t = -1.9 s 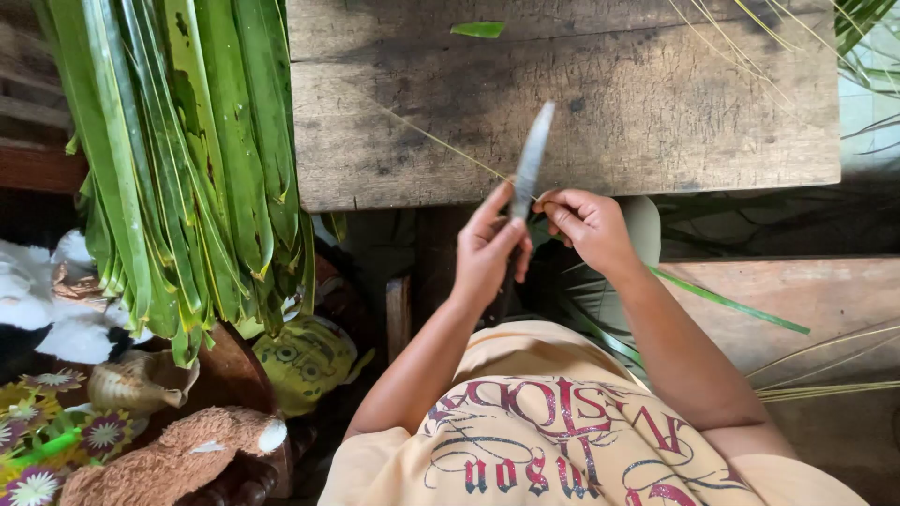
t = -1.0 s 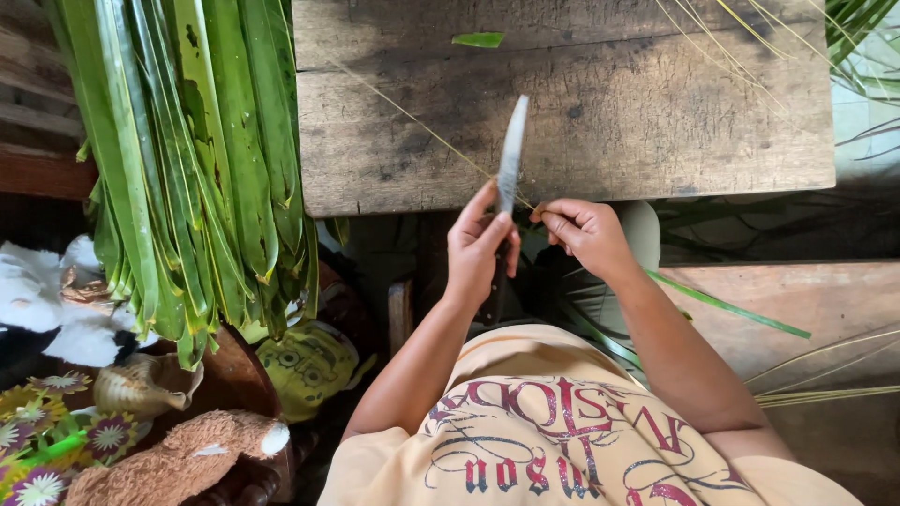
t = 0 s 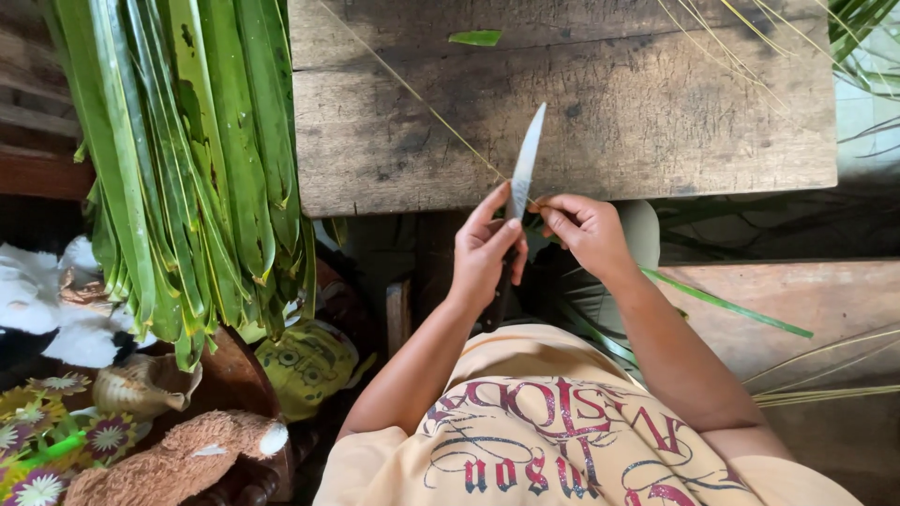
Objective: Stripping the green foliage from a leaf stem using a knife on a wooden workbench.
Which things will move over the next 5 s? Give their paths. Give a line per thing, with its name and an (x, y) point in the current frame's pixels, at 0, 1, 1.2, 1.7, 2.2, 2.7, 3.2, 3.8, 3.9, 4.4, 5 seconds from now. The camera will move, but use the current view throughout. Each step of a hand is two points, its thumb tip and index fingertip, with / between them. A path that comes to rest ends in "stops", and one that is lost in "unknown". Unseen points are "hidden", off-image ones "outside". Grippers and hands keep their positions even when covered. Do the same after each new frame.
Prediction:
black-handled knife: (517, 202) (525, 213) (502, 198) (512, 203) (489, 197) (512, 207) (516, 209) (481, 193) (488, 195) (507, 203) (502, 199)
thin palm leaf stem: (485, 162) (498, 174) (488, 170) (489, 174) (504, 186) (493, 180) (494, 182) (497, 187) (501, 187) (489, 179) (486, 174)
left hand: (516, 224)/(507, 183) (523, 227)/(513, 185) (503, 212)/(493, 174) (510, 219)/(497, 181) (494, 210)/(467, 169) (512, 224)/(500, 182) (517, 225)/(505, 184) (484, 206)/(467, 169) (491, 210)/(474, 173) (506, 219)/(492, 182) (504, 216)/(489, 177)

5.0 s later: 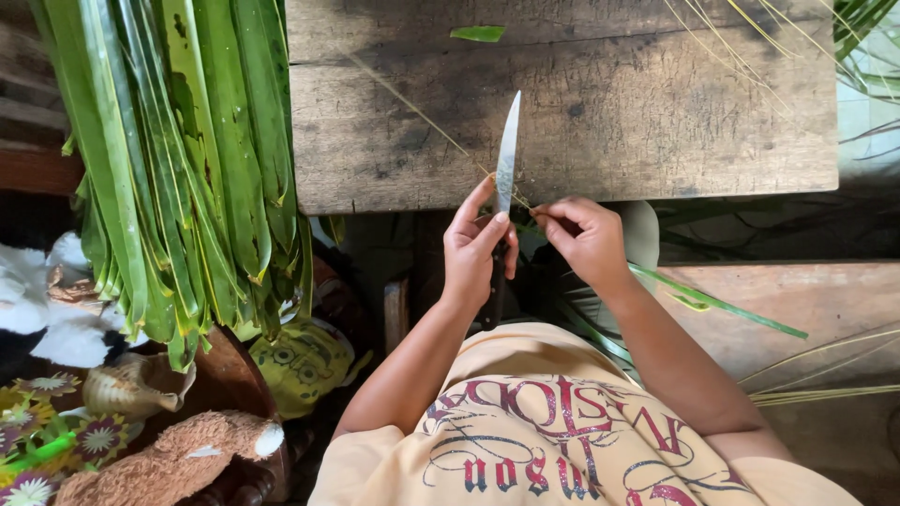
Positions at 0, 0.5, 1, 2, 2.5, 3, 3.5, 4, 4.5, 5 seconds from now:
black-handled knife: (503, 200) (494, 202) (522, 212) (516, 206) (519, 212) (486, 194) (514, 203) (527, 209) (523, 210) (539, 227)
thin palm leaf stem: (488, 174) (506, 189) (501, 184) (496, 181) (500, 186) (506, 181) (496, 175) (502, 183) (498, 190) (516, 189)
left hand: (506, 217)/(491, 177) (499, 219)/(476, 177) (521, 230)/(509, 189) (518, 223)/(504, 181) (517, 230)/(507, 191) (490, 210)/(465, 168) (514, 223)/(504, 179) (524, 228)/(519, 181) (522, 230)/(514, 183) (537, 243)/(535, 198)

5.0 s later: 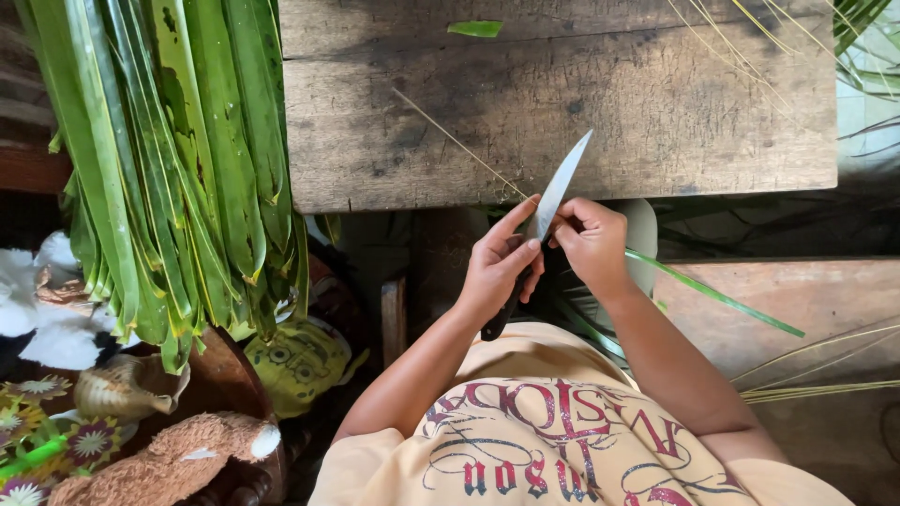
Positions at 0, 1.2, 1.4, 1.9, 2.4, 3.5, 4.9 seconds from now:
black-handled knife: (539, 226) (515, 206) (525, 215) (494, 193) (522, 211) (537, 226) (496, 197)
thin palm leaf stem: (515, 188) (497, 180) (507, 186) (509, 198) (503, 186) (517, 190) (514, 193)
left hand: (537, 243)/(535, 197) (515, 225)/(503, 182) (525, 233)/(515, 189) (493, 214)/(479, 173) (521, 229)/(514, 189) (538, 243)/(531, 196) (500, 216)/(475, 172)

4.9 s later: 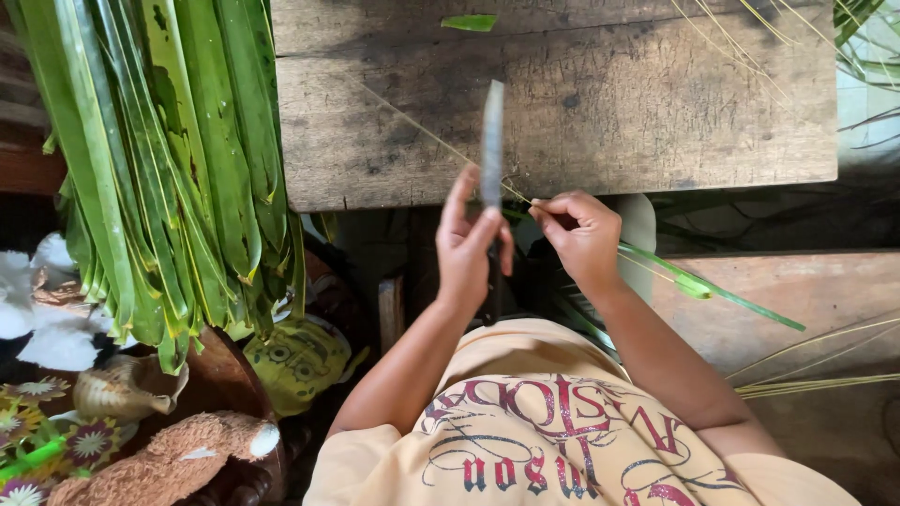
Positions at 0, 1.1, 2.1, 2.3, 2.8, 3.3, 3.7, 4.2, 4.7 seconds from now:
black-handled knife: (491, 194) (500, 196) (510, 217) (489, 207) (503, 215) (502, 208) (517, 222) (489, 203) (486, 204)
thin palm leaf stem: (509, 190) (514, 197) (486, 189) (473, 183) (481, 188) (479, 185) (487, 190) (474, 181) (470, 178)
left hand: (495, 214)/(470, 169) (500, 216)/(489, 174) (510, 232)/(500, 192) (492, 225)/(482, 186) (503, 231)/(493, 193) (501, 227)/(489, 190) (518, 238)/(507, 196) (491, 220)/(479, 181) (489, 222)/(468, 181)

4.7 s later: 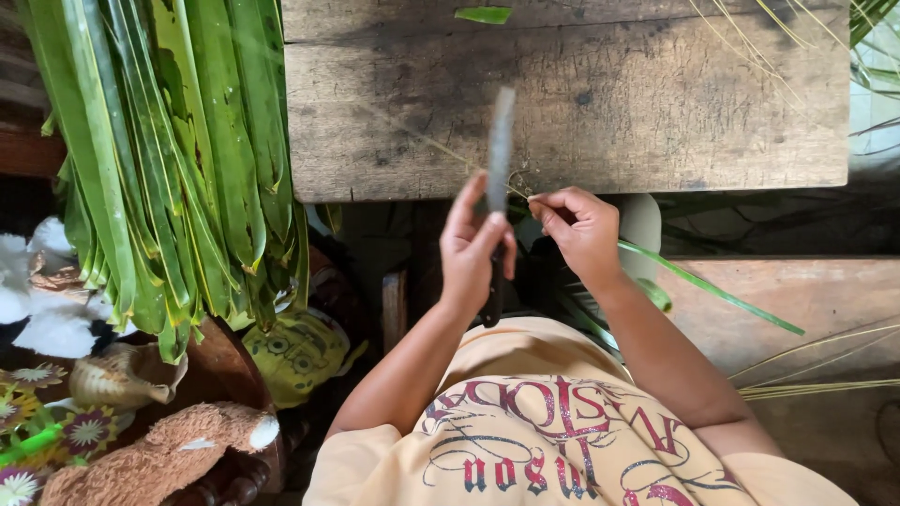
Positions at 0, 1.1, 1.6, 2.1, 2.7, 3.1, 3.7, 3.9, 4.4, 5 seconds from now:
black-handled knife: (496, 198) (526, 220) (508, 201) (528, 217) (509, 204) (483, 192) (526, 216) (519, 214) (509, 210) (485, 192)
left hand: (499, 217)/(479, 174) (524, 236)/(516, 189) (505, 217)/(496, 179) (526, 233)/(516, 187) (507, 221)/(498, 181) (491, 213)/(467, 168) (525, 233)/(515, 187) (519, 228)/(511, 185) (509, 226)/(499, 183) (486, 208)/(475, 174)

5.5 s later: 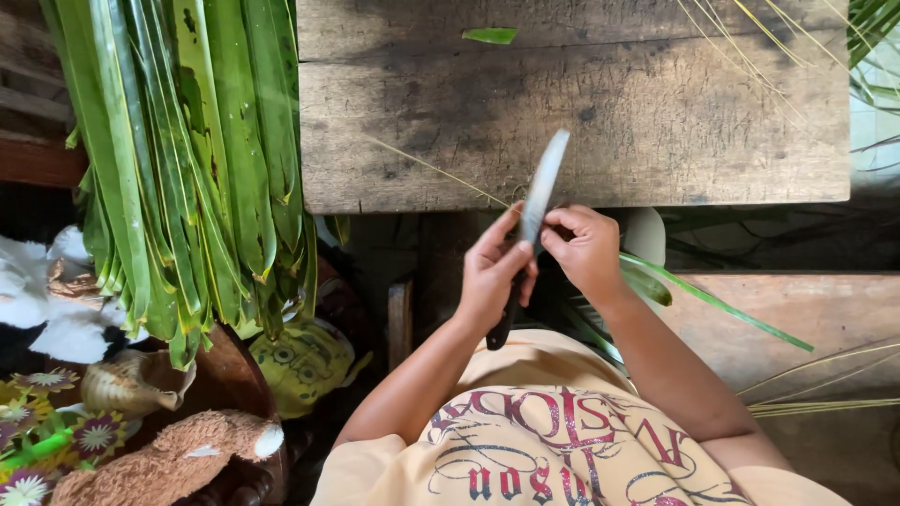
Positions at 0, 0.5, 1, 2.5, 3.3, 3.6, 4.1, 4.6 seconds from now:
black-handled knife: (529, 231) (505, 216) (514, 220) (527, 235) (530, 235) (533, 238) (525, 230) (530, 230)
thin palm leaf stem: (489, 197) (482, 185) (487, 186) (480, 186) (477, 178) stops
left hand: (528, 246)/(518, 204) (505, 233)/(492, 191) (514, 237)/(498, 191) (525, 248)/(516, 206) (529, 248)/(519, 207) (532, 249)/(524, 206) (524, 240)/(516, 199) (528, 243)/(520, 205)

